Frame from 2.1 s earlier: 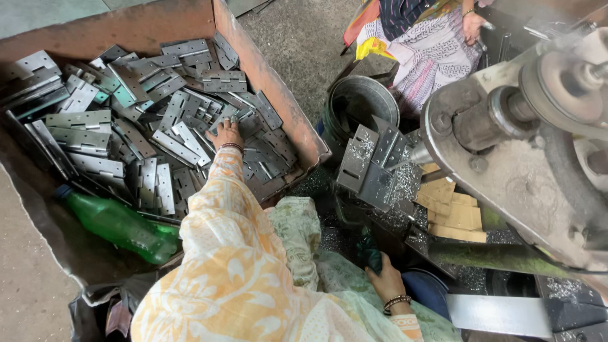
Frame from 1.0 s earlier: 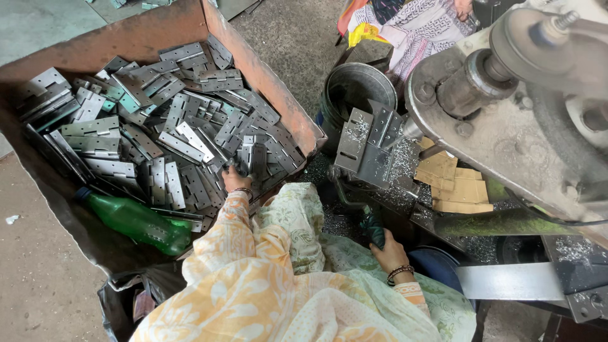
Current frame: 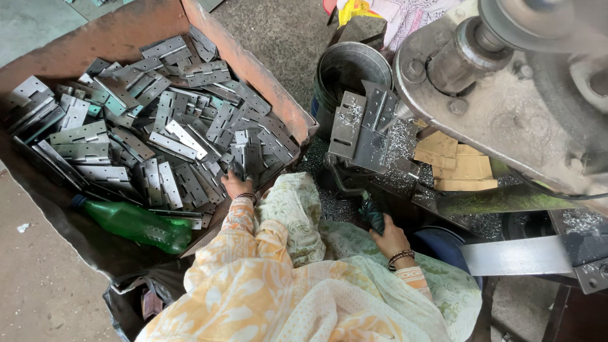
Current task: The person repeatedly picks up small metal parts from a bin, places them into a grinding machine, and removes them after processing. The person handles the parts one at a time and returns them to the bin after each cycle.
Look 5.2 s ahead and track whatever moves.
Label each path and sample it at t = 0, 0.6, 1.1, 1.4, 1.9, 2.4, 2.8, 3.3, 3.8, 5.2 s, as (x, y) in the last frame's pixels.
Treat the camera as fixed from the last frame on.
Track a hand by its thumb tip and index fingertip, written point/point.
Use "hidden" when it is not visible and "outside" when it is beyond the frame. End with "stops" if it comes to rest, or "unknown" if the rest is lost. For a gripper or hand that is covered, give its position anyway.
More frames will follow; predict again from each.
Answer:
steel hinge: (245, 158) (247, 157) (245, 156) (243, 156) (242, 154) (243, 152) (242, 162) (279, 142) (370, 156) (366, 129)
left hand: (248, 176)/(231, 167) (250, 170)/(233, 159) (250, 169)/(228, 155) (249, 169)/(231, 154) (242, 169)/(225, 154) (243, 168)/(225, 152) (244, 175)/(221, 164) (264, 145)/(259, 132) (361, 175)/(374, 170) (358, 155)/(351, 149)

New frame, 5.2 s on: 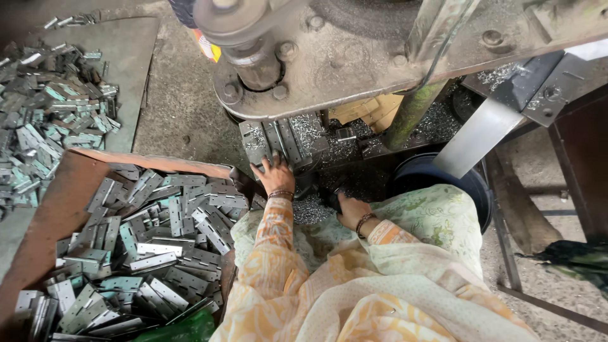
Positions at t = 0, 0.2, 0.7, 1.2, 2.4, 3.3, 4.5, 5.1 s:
steel hinge: (280, 143) (279, 142) (278, 136) (275, 134) (273, 132) (275, 166) (285, 149) (282, 145)
machine lever with green-wrapped handle: (330, 199) (334, 205) (331, 197) (331, 204) (330, 202) (327, 186) (332, 205) (330, 201)
left hand: (289, 167)/(283, 165) (284, 161)/(280, 157) (282, 160)/(280, 148) (281, 154)/(279, 145) (274, 148)/(272, 135) (280, 176)/(276, 166) (299, 177)/(290, 164) (293, 172)/(285, 161)
right hand: (341, 216)/(343, 201) (342, 220)/(344, 203) (340, 214)/(343, 200) (340, 220)/(341, 203) (341, 217)/(342, 204) (329, 195)/(332, 176) (343, 222)/(343, 199) (342, 217)/(341, 198)

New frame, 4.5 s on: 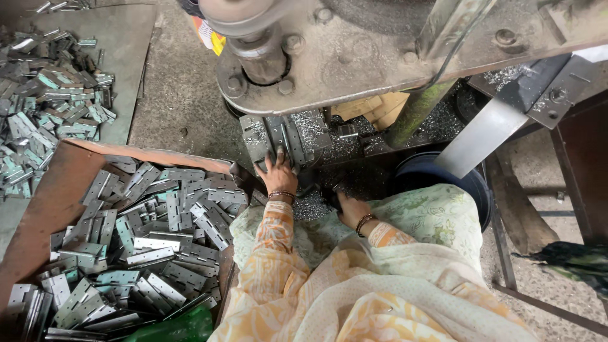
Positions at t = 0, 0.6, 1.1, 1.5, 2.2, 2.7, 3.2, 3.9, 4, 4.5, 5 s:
steel hinge: (283, 141) (280, 137) (279, 136) (280, 133) (279, 129) (278, 127) (274, 124) hidden hidden hidden hidden
left hand: (297, 169)/(288, 156) (291, 164)/(283, 153) (288, 163)/(282, 149) (293, 157)/(285, 146) (288, 158)/(282, 145) (287, 155)/(280, 141) (280, 141)/(276, 129) (223, 205)/(211, 195) (212, 228)/(201, 224) (215, 237)/(201, 235) (211, 238)/(191, 240)

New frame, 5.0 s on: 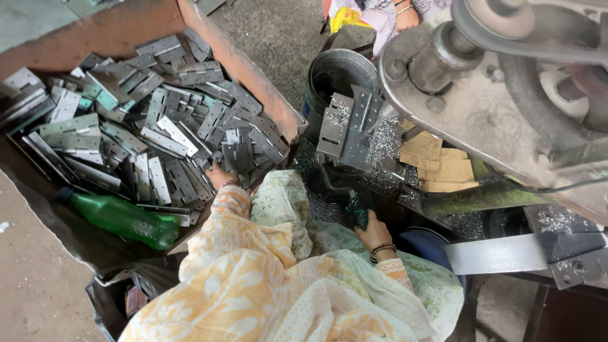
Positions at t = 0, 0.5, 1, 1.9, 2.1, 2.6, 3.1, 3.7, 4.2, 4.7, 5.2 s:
steel hinge: (235, 158) (274, 124) (358, 142) (362, 132) (362, 131) (361, 136) (354, 129) (353, 132) (358, 124) (351, 129) (352, 123)
machine lever with green-wrapped handle: (358, 211) (356, 210) (359, 206) (357, 210) (356, 212) (357, 214) (349, 215) (351, 215) (354, 211) (350, 221) (355, 213)
left hand: (232, 169)/(215, 159) (277, 131)/(267, 118) (349, 170)/(356, 161) (347, 160)/(358, 154) (347, 159)/(358, 152) (351, 164)/(351, 149) (349, 146)/(347, 137) (347, 145)/(350, 136) (350, 145)/(353, 132) stops
right hand: (356, 228)/(369, 209) (354, 225)/(366, 209) (355, 224)/(368, 209) (357, 227)/(367, 210) (357, 230)/(365, 214) (355, 232)/(368, 215) (348, 231)/(360, 213) (352, 234)/(360, 220) (353, 227)/(364, 212) (349, 237)/(360, 220) (356, 233)/(362, 222)

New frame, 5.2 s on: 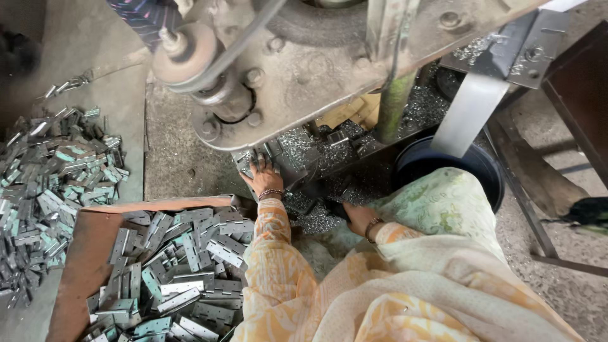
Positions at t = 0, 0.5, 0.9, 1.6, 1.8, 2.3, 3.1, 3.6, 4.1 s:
steel hinge: (265, 155) (280, 166) (275, 184) (291, 171) (283, 166) (280, 164) (273, 157) (275, 159) (273, 154)
machine lever with green-wrapped handle: (335, 208) (334, 206) (324, 193) (332, 203) (335, 206) (341, 212) stops
left hand: (276, 171)/(269, 158) (288, 196)/(285, 186) (278, 193)/(276, 183) (276, 190)/(265, 175) (299, 194)/(289, 179) (296, 187)/(287, 178) (290, 181)/(280, 166) stops
right hand: (351, 221)/(347, 208) (348, 219)/(347, 204) (329, 205)/(333, 188) (315, 180)/(306, 171) (313, 189)/(300, 178) (353, 225)/(350, 207) (351, 220)/(347, 201) stops

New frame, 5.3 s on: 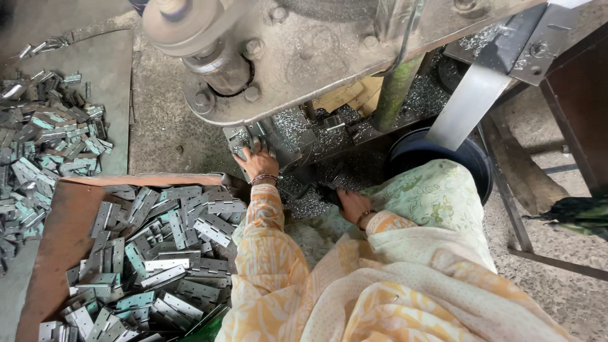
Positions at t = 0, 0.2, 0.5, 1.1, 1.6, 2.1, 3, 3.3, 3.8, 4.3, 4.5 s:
steel hinge: (257, 137) (256, 137) (240, 152) hidden hidden hidden hidden hidden hidden hidden hidden
steel hinge: hidden hidden hidden (205, 225) (202, 232) (205, 232) (268, 148) (266, 145) stops
left hand: (272, 155)/(265, 146) (272, 156)/(264, 144) (257, 159)/(250, 144) (216, 238)/(202, 238) (212, 236)/(193, 245) (207, 237)/(192, 246) (288, 180)/(285, 158) (284, 176)/(281, 155) (282, 176)/(282, 156) (274, 180)/(281, 160) (278, 177)/(282, 159)
right hand: (344, 208)/(340, 190) (347, 205)/(339, 186) (345, 207)/(339, 186) (335, 206)/(338, 183) (332, 212)/(332, 189) (332, 213)/(333, 191) (331, 206)/(333, 188) (335, 210)/(335, 194) stops

